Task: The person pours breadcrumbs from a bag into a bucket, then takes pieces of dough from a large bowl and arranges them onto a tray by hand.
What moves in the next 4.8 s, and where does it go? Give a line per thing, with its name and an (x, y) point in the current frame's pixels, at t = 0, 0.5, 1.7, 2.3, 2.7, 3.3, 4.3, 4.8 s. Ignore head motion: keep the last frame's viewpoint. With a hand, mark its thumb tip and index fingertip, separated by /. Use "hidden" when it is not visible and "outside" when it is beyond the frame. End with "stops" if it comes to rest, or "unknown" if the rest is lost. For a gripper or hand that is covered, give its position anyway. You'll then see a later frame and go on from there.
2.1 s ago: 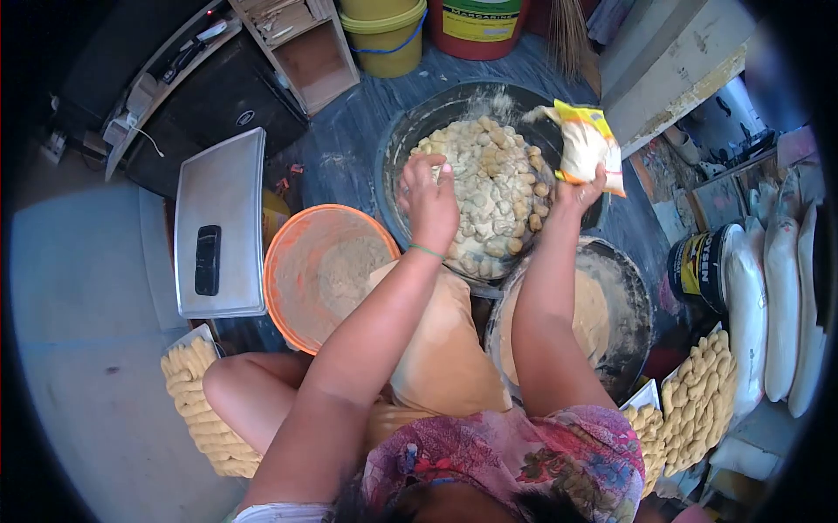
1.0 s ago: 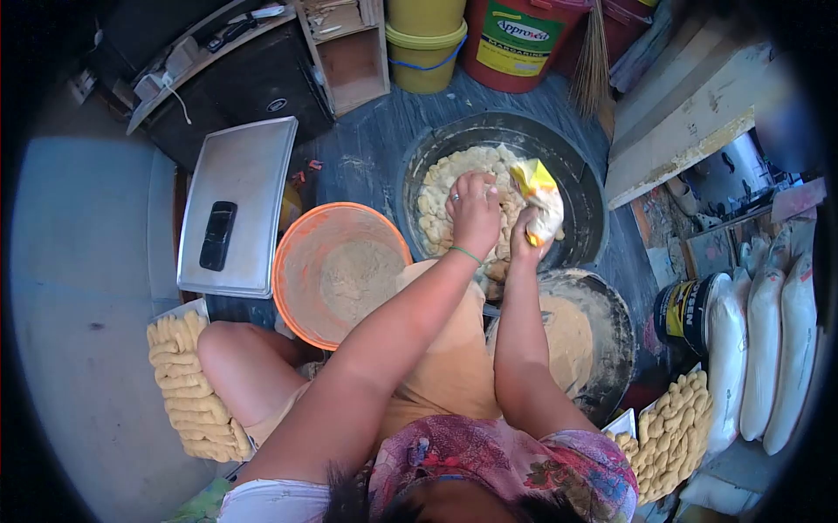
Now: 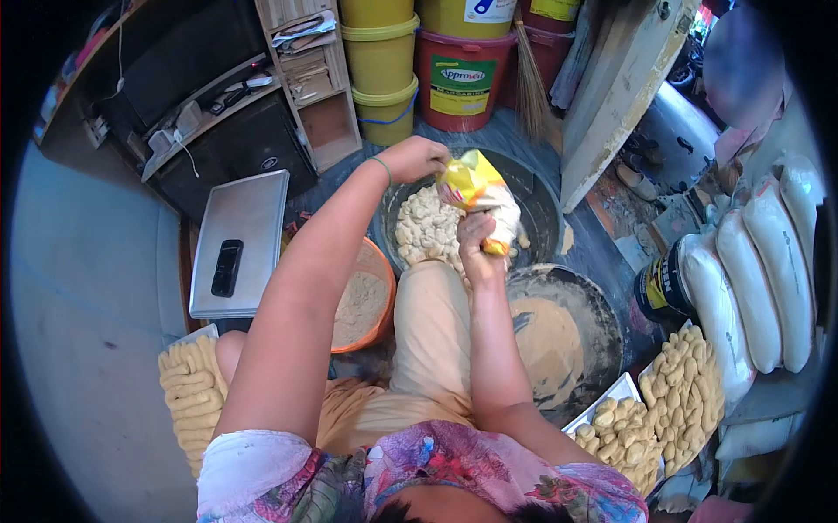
yellow plastic bag of breadcrumbs: (482, 196) (467, 182) (239, 280) (248, 346) (292, 342) (276, 316) stops
black smartphone: (227, 267) (227, 267) (227, 267) (227, 267) (227, 267) (227, 259) (214, 355) (245, 366)
left hand: (442, 170)/(446, 164) (453, 133)/(447, 132) (214, 262)/(217, 272) (222, 344)/(232, 343) (267, 330)/(270, 337) (239, 278)/(216, 270) (200, 362)/(219, 356) (274, 379)/(286, 378)
right hand: (505, 216)/(485, 203) (477, 207)/(459, 196) (434, 217)/(439, 201) (370, 232)/(375, 214) (355, 239)/(357, 221) (357, 239)/(361, 223) (356, 236)/(357, 222) (363, 235)/(361, 223)

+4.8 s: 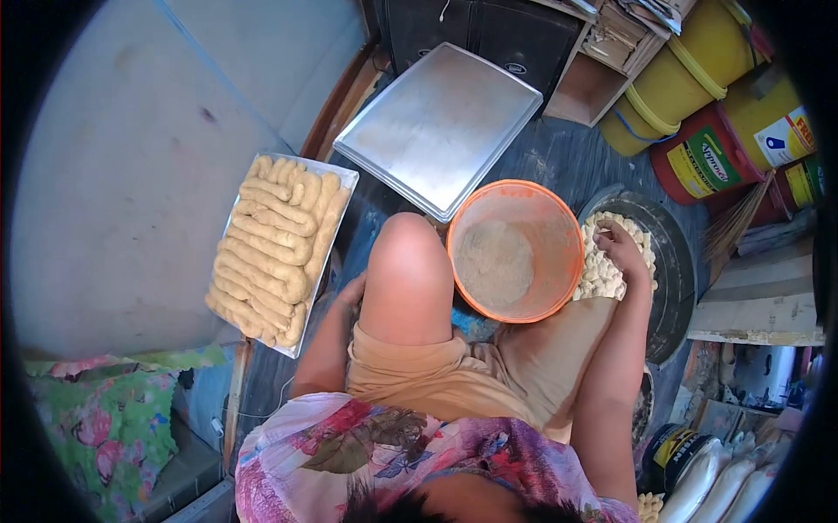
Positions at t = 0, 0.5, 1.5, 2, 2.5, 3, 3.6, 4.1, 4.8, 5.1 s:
shiny metal baking tray: (439, 129) (439, 129) (442, 126) (440, 125) (452, 111) (462, 113) (453, 109) (453, 109) (453, 98) (452, 100)
stack of dull metal baking trays: hidden hidden (474, 139) (462, 135) (474, 115) (485, 114) (478, 107) (474, 107) (475, 93) (471, 98)
left hand: (377, 271)/(386, 275) (368, 260)/(357, 258) (424, 183)/(385, 179) (428, 183)/(399, 193) (395, 152)/(358, 150) (448, 140)/(458, 159) (423, 129)/(439, 137) (421, 130)/(434, 133) (391, 119)/(398, 136) (393, 127)/(396, 134)
right hand: (596, 240)/(596, 224) (593, 246)/(598, 234) (612, 259)/(618, 242) (617, 261)/(622, 246) (619, 257)/(624, 242) (613, 251)/(618, 237) (616, 252)/(622, 240) (614, 249)/(618, 237) (619, 256)/(625, 246) (621, 257)/(626, 245)

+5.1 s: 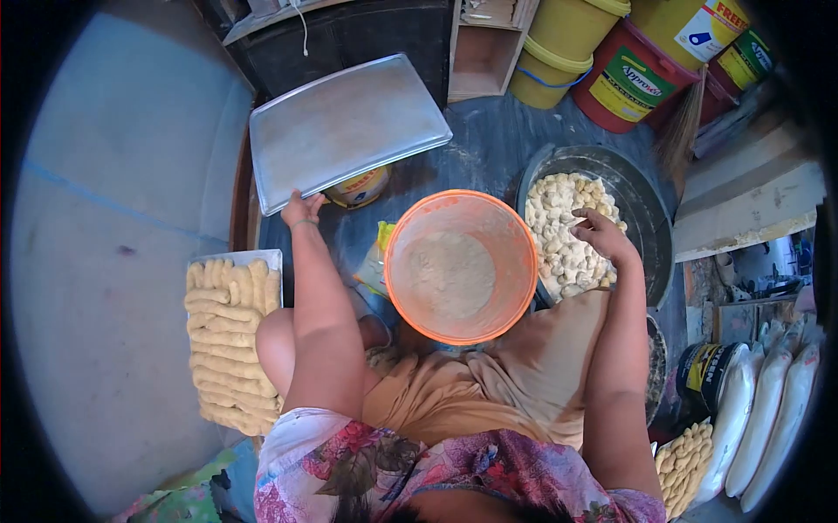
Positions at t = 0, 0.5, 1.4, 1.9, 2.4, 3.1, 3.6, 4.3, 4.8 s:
shiny metal baking tray: (347, 131) (365, 137) (391, 202) (482, 261) (470, 277) (462, 278) (457, 272) (470, 276) (466, 263)
orange plastic bucket: (460, 267) (460, 267) (464, 262) (509, 333) (509, 333) hidden hidden hidden hidden
left hand: (295, 187)/(302, 192) (297, 198)/(301, 192) (350, 313)/(346, 279) (483, 359)/(509, 349) (388, 271)/(369, 250) (394, 323)/(372, 316) (399, 269)/(388, 260) (507, 254)/(497, 224) (542, 216)/(526, 192)
right hand: (572, 232)/(574, 215) (562, 239)/(565, 219) (528, 241)/(533, 246) (556, 256)/(559, 237) (543, 259)/(536, 252) (532, 258)/(542, 239) (525, 244)/(533, 230) (553, 254)/(552, 253) (576, 249)/(596, 252)

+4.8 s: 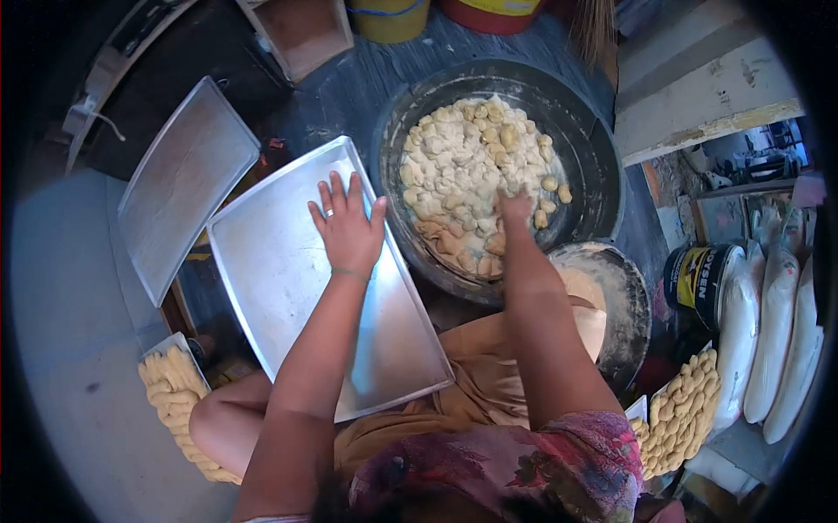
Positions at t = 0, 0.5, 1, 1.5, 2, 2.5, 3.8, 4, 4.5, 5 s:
right hand: (488, 191)/(517, 184) (537, 182)/(551, 171) (457, 205)/(476, 190) (500, 210)/(520, 206) (466, 194)/(478, 185) (440, 204)/(446, 193) (445, 228)/(461, 213) (446, 214)/(456, 192) (422, 239)/(426, 208) (445, 228)/(479, 230)

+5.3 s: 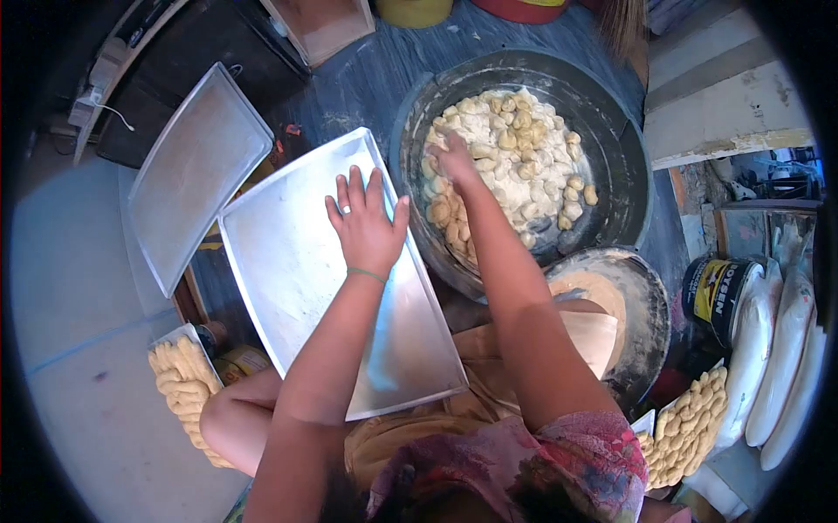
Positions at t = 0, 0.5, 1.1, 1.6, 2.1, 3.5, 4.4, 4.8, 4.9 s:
handful of dough pieces: hidden hidden hidden (487, 227) (498, 161) (341, 274) stops
right hand: (427, 147)/(438, 132) (464, 234)/(457, 215) (468, 247)/(479, 206) (482, 245)/(478, 224) (484, 187)/(499, 160) (486, 220)/(515, 213) (480, 250)/(489, 230) stops

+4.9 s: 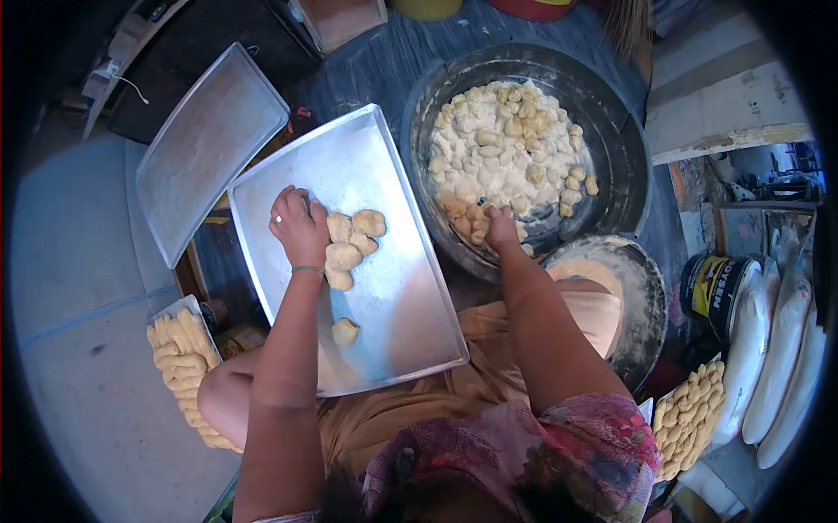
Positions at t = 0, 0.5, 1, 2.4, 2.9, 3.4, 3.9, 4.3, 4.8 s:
handful of dough pieces: (350, 242) (350, 242) (350, 242) (351, 264) (311, 269) stops
handful of dough pieces: (492, 226) (526, 173) (365, 290) (378, 300) (378, 300) (361, 333) (367, 328) stops
oval dough piece: hidden hidden hidden (485, 160) (317, 220) stops
left hand: (317, 204)/(305, 194) (315, 204)/(305, 193) (307, 207)/(305, 201) (377, 252)/(363, 209) (298, 261)/(286, 252) (285, 260)/(280, 253) (289, 259)/(284, 251) (281, 263)/(274, 247) (287, 264)/(276, 249)
right hand: (488, 231)/(490, 212) (524, 178)/(532, 159) (384, 296)/(363, 277) (464, 172)/(475, 150) (350, 224)/(352, 190) (343, 316)/(338, 285) (412, 186)/(439, 144) (424, 193)/(444, 154) (520, 211)/(536, 200)

